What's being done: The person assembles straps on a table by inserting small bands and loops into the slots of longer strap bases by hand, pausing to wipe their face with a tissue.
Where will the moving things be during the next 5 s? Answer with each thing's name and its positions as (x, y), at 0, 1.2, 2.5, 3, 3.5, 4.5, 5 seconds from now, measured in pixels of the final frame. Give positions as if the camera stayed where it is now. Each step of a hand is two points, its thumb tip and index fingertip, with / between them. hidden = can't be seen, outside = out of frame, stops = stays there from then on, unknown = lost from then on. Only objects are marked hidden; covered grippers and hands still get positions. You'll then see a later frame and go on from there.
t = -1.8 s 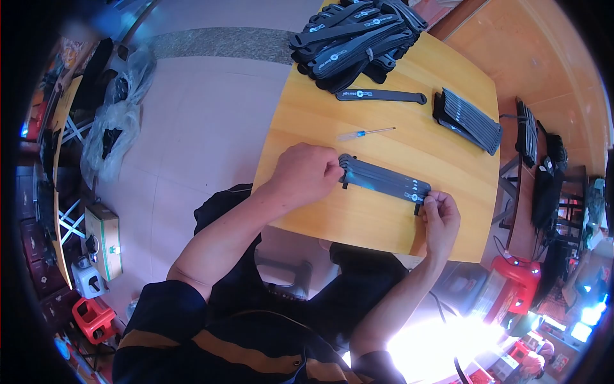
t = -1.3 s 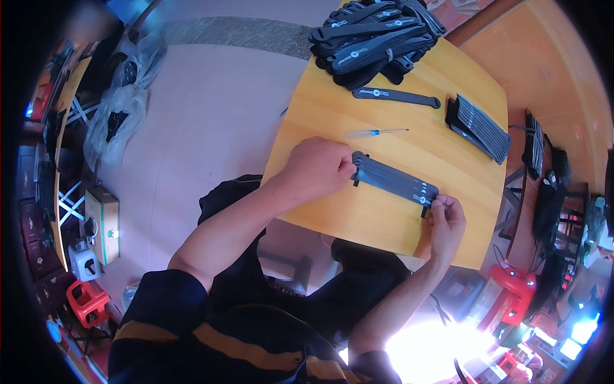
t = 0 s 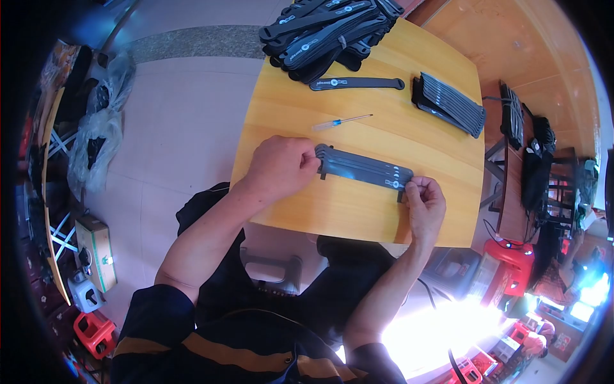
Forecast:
left hand: (314, 164)/(305, 166) (314, 163)/(304, 164) (312, 163)/(304, 165) (377, 245)/(399, 193) (354, 234)/(360, 176) (321, 222)/(322, 172) (322, 220)/(322, 172)
right hand: (410, 183)/(411, 181) (412, 185)/(414, 183) (412, 184)/(414, 183) (407, 183)/(421, 175) (398, 182)/(426, 173) (333, 209)/(362, 173) (379, 213)/(414, 190)

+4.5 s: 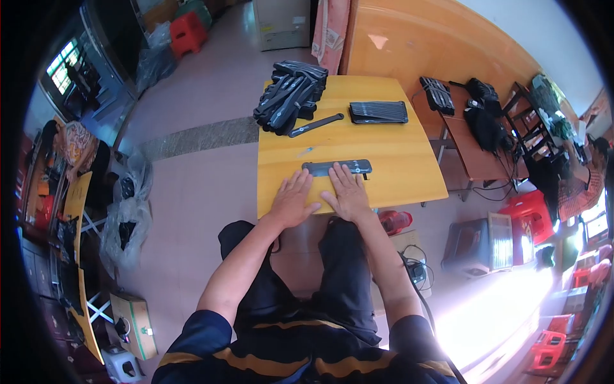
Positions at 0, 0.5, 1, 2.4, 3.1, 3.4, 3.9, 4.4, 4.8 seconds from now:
dark gray strap with white logo: (318, 124) (318, 124) (318, 124) (338, 197) (328, 201) (328, 198) (326, 197) (326, 197) (316, 205)
left hand: (318, 205)/(308, 175) (317, 203)/(308, 175) (307, 198)/(300, 175) (314, 204)/(321, 196) (313, 146)/(310, 143) (279, 153)/(278, 151) (285, 211)/(289, 201) (290, 213)/(295, 205) (278, 224)/(277, 206)
right hand: (322, 194)/(333, 170) (352, 187)/(371, 168) (353, 186)/(371, 168) (323, 202)/(326, 189) (314, 202)/(316, 195) (313, 198)/(316, 191) (308, 202)/(308, 194) (310, 202)/(308, 194) (299, 213)/(294, 204)

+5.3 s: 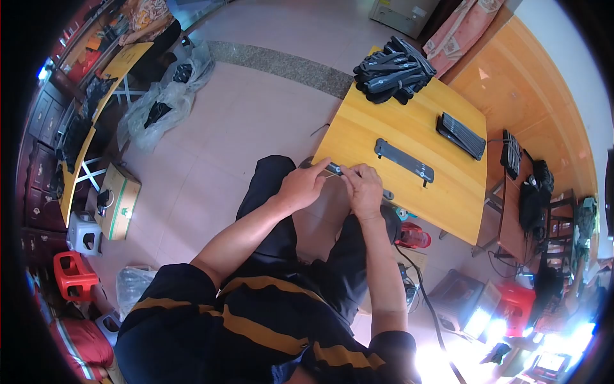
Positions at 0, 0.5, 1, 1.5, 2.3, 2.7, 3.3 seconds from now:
left hand: (321, 178)/(327, 159) (309, 175)/(318, 158) (312, 177)/(323, 163) (312, 175)/(322, 164) (310, 174)/(322, 163) (310, 167)/(323, 163) (310, 169)/(326, 161)
right hand: (344, 179)/(344, 169) (345, 179)/(344, 169) (335, 174)/(335, 164) (333, 171)/(333, 164) stops

